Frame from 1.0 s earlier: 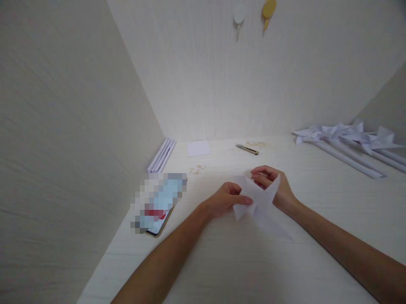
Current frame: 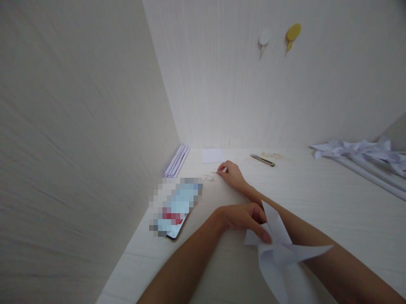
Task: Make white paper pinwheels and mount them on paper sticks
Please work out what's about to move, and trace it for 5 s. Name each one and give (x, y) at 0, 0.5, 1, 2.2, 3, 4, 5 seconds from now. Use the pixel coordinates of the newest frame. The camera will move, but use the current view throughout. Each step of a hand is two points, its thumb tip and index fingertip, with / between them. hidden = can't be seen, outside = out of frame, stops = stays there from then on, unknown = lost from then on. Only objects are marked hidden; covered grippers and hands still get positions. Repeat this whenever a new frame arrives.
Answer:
white paper pinwheel head: (278, 249) (275, 234) (248, 179) (248, 183) (249, 183) (251, 184) (249, 181)
small wooden toothpick piece: (215, 173) (223, 168) hidden (263, 186) (260, 186) (257, 188) (256, 187)
left hand: (272, 245)/(278, 241) (272, 234)/(272, 226) (246, 180)/(242, 184) (247, 185)/(248, 189) (248, 186)/(247, 193) (250, 187)/(250, 191) (249, 185)/(249, 188)
right hand: (219, 172)/(219, 173) (225, 165)/(229, 166) (266, 172)/(267, 169) (266, 185)/(265, 184) (264, 186)/(259, 190) (261, 188)/(260, 194) (259, 187)/(258, 194)

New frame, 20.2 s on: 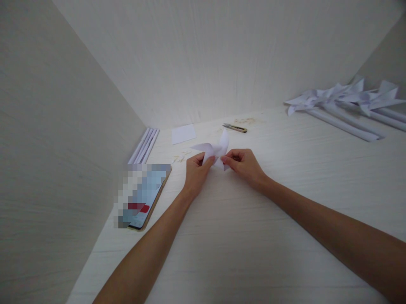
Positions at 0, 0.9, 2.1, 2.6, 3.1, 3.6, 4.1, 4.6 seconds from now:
left hand: (215, 158)/(215, 162) (217, 160)/(215, 168) (216, 159)/(217, 165) (217, 161)/(214, 169) (219, 162)/(217, 169) (219, 161)/(214, 170) (218, 161)/(211, 170) (218, 160)/(215, 170)

